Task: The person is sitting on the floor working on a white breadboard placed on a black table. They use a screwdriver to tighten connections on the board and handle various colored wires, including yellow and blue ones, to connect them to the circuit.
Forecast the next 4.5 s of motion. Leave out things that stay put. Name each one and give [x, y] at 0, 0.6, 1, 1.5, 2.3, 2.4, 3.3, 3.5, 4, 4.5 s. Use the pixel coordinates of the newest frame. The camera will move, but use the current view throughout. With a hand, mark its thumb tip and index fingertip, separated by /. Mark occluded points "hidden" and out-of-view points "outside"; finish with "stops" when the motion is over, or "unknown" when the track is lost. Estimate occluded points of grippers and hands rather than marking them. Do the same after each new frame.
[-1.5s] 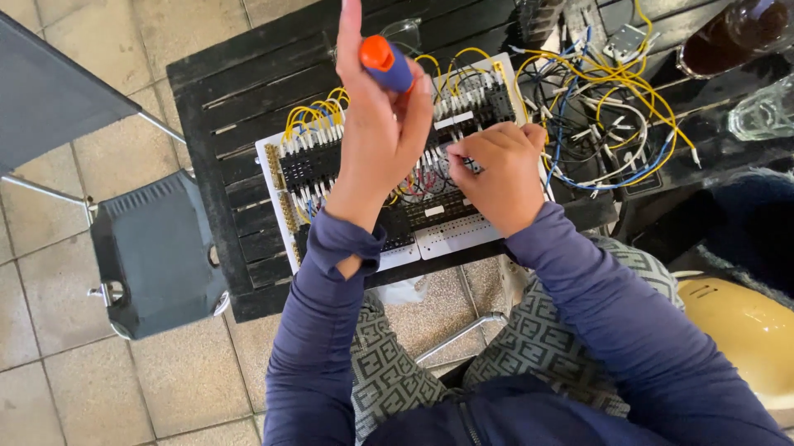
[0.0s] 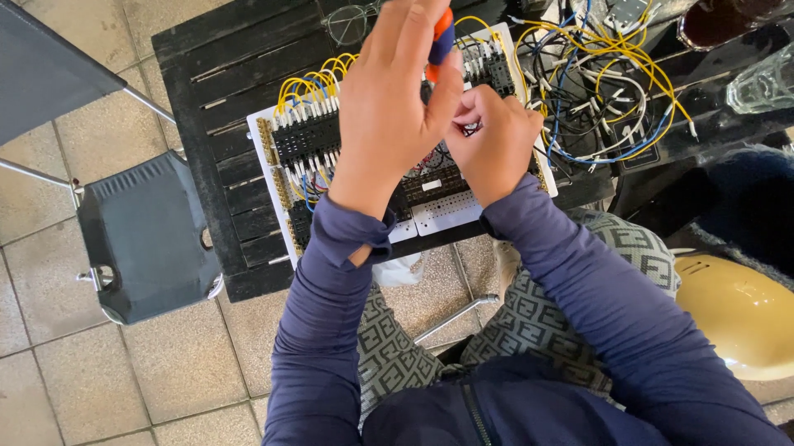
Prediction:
orange and blue screwdriver: [439, 45] [445, 54] [440, 57] [444, 57] [440, 59] [438, 58] [442, 54] [439, 57] [431, 65] [437, 46]
short black wire with white ferrules: [464, 129] [462, 128] [461, 128] [460, 129] [460, 130] [458, 130] [462, 131] [457, 150] [465, 135] [475, 128]
left hand: [457, 53]/outside [469, 56]/[457, 20] [471, 56]/[447, 36] [466, 51]/[458, 23] [463, 59]/[443, 49] [454, 58]/[443, 43] [441, 66]/[448, 49] [456, 52]/[472, 21] [438, 62]/[449, 25] [462, 48]/[450, 2]
right hand: [459, 117]/[463, 123] [456, 118]/[460, 125] [448, 111]/[464, 122] [453, 113]/[461, 129] [441, 108]/[447, 111] [449, 111]/[452, 122] [463, 110]/[461, 100] [502, 82]/[507, 76] [482, 102]/[497, 109] [482, 116]/[485, 133]

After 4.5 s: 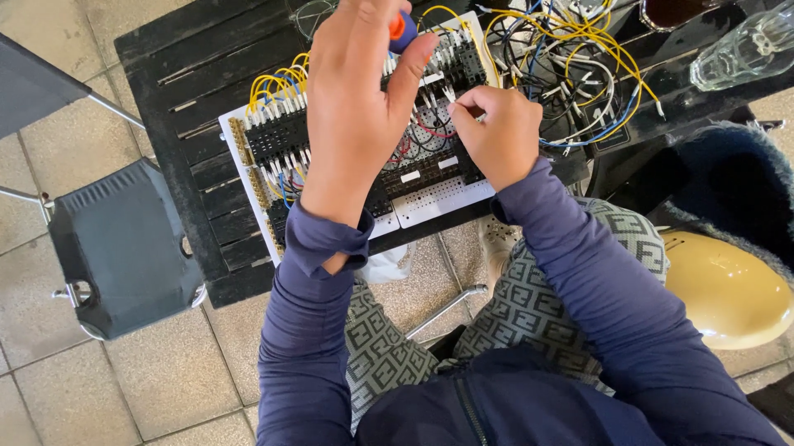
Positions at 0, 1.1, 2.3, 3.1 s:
orange and blue screwdriver: [401, 33] [418, 42] [431, 48] [430, 47]
left hand: [426, 34]/outside [436, 40]/outside [448, 43]/[451, 3] [449, 41]/[449, 4]

